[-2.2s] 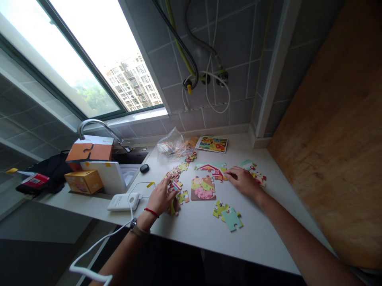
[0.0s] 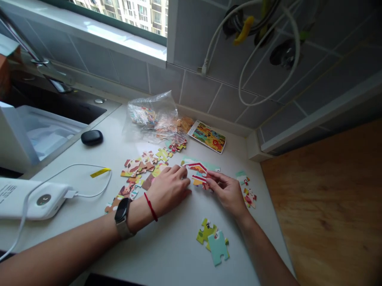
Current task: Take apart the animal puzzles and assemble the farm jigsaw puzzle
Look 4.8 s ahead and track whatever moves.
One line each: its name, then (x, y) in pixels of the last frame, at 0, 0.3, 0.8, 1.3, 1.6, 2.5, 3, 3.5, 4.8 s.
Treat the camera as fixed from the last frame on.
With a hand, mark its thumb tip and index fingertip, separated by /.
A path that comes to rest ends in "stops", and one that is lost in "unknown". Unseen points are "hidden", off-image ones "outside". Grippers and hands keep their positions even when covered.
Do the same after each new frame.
red, white and orange barn puzzle piece: (200, 181) (200, 180) (204, 182) (203, 179) (204, 180) (205, 184) (210, 193) stops
left hand: (191, 191)/(185, 190) (190, 184)/(190, 179) (193, 186)/(198, 182) (191, 187)/(199, 181) (194, 191)/(201, 182) (194, 194)/(199, 191) (196, 203)/(202, 198) (198, 205)/(201, 203) (203, 232)/(222, 226)
right hand: (206, 178)/(204, 172) (210, 179)/(206, 173) (204, 187)/(203, 174) (204, 185)/(204, 174) (205, 185)/(204, 171) (215, 179)/(208, 174) (229, 177)/(219, 176) (233, 178)/(227, 174) (190, 228)/(186, 207)

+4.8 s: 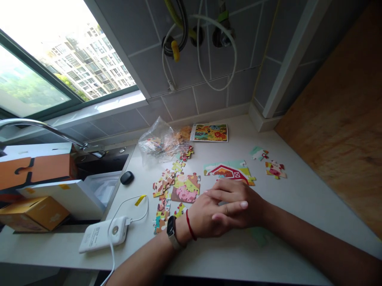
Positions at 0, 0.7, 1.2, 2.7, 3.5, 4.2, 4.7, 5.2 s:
red and purple puzzle piece with white stripe: hidden hidden hidden (185, 156) hidden hidden (213, 190) (210, 183)
left hand: (233, 218)/(246, 206) (232, 224)/(242, 192) (196, 169)/(198, 160) (187, 163)/(190, 153) (215, 198)/(211, 195) (212, 204)/(215, 197) (213, 196)/(214, 186) (211, 190)/(211, 185)
right hand: (212, 215)/(203, 200) (214, 212)/(217, 203) (247, 153)/(237, 168) (244, 153)/(237, 167) (261, 161)/(248, 175) (255, 159)/(245, 170) (247, 160)/(242, 170) (230, 172)/(231, 180)

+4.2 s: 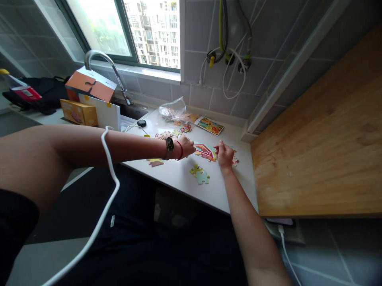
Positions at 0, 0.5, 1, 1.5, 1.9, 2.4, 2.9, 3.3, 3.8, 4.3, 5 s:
red and purple puzzle piece with white stripe: hidden (191, 152) (192, 150) (190, 149) (190, 151) (197, 158) (198, 158) (198, 158) (199, 159) (199, 160) (196, 158)
left hand: (185, 154)/(189, 153) (188, 154)/(192, 150) (189, 152)/(191, 151) (187, 150)/(191, 146) (186, 151)/(190, 148) (190, 157)/(195, 154) (192, 158)/(197, 157) (191, 158)/(197, 158) (191, 159)/(199, 158) (191, 158)/(197, 156) (189, 159)/(193, 157)
right hand: (221, 140)/(214, 148) (217, 140)/(212, 148) (205, 143)/(204, 151) (204, 143)/(202, 148) (205, 143)/(202, 147) (206, 142)/(204, 148) (202, 151)/(201, 146) (202, 152)/(201, 147) (207, 150)/(202, 148) (201, 156)/(201, 148) (200, 153)/(200, 148)

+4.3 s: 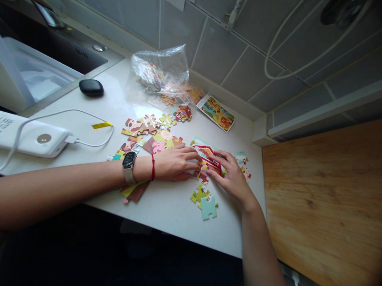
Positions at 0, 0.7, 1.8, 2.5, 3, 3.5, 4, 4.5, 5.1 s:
red and purple puzzle piece with white stripe: (202, 175) (199, 173) (193, 167) (195, 168) (190, 167) (187, 165) stops
left hand: (192, 175)/(202, 172) (189, 176)/(196, 173) (182, 169)/(192, 171) (189, 171)/(196, 173) (185, 169)/(194, 163) (187, 169)/(191, 162) (187, 130)/(187, 136) (153, 129)/(156, 133) (125, 190)/(119, 154)
right hand: (208, 170)/(207, 156) (207, 166)/(206, 154) (208, 165)/(206, 154) (208, 165)/(206, 155) (208, 165)/(206, 154) (208, 166)/(206, 155) (208, 165)/(208, 155) (220, 158)/(214, 156) (222, 159)/(216, 158)

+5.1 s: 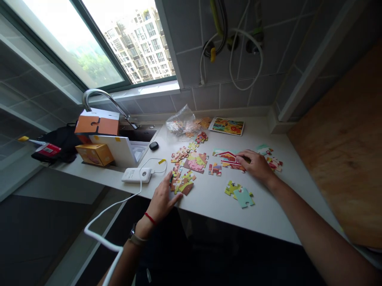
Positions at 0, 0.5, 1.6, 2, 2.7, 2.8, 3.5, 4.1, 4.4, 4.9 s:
red and orange barn door puzzle piece: (201, 137) (201, 137) (201, 137) (201, 137) (201, 137) (201, 137) (202, 136) (201, 140) (202, 142) (226, 159)
left hand: (181, 193)/(173, 171) (175, 186)/(175, 173) (190, 181)/(192, 175) (186, 181)/(184, 170) (182, 173)/(184, 164) (188, 167)/(191, 159) (200, 140)/(204, 135) (203, 141)/(205, 139) (201, 142)/(204, 142) (220, 160)/(223, 162)

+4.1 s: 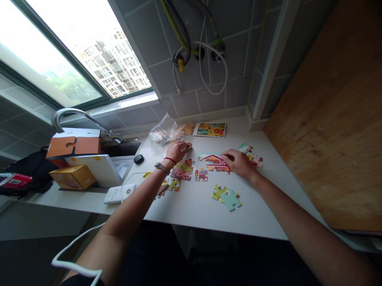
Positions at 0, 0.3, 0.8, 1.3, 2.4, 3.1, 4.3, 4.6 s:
red and orange barn door puzzle piece: (186, 147) (186, 148) (208, 162) (208, 167) (205, 170) stops
left hand: (188, 148)/(190, 145) (185, 149)/(188, 149) (202, 165)/(206, 167) (208, 173)/(213, 176) (210, 179)/(208, 171) (207, 181)/(207, 169) (205, 183)/(204, 172) (209, 183)/(206, 171)
right hand: (222, 155)/(220, 157) (222, 156)/(220, 158) (216, 159)/(212, 158) (215, 168)/(214, 168) (216, 172)/(213, 170) stops

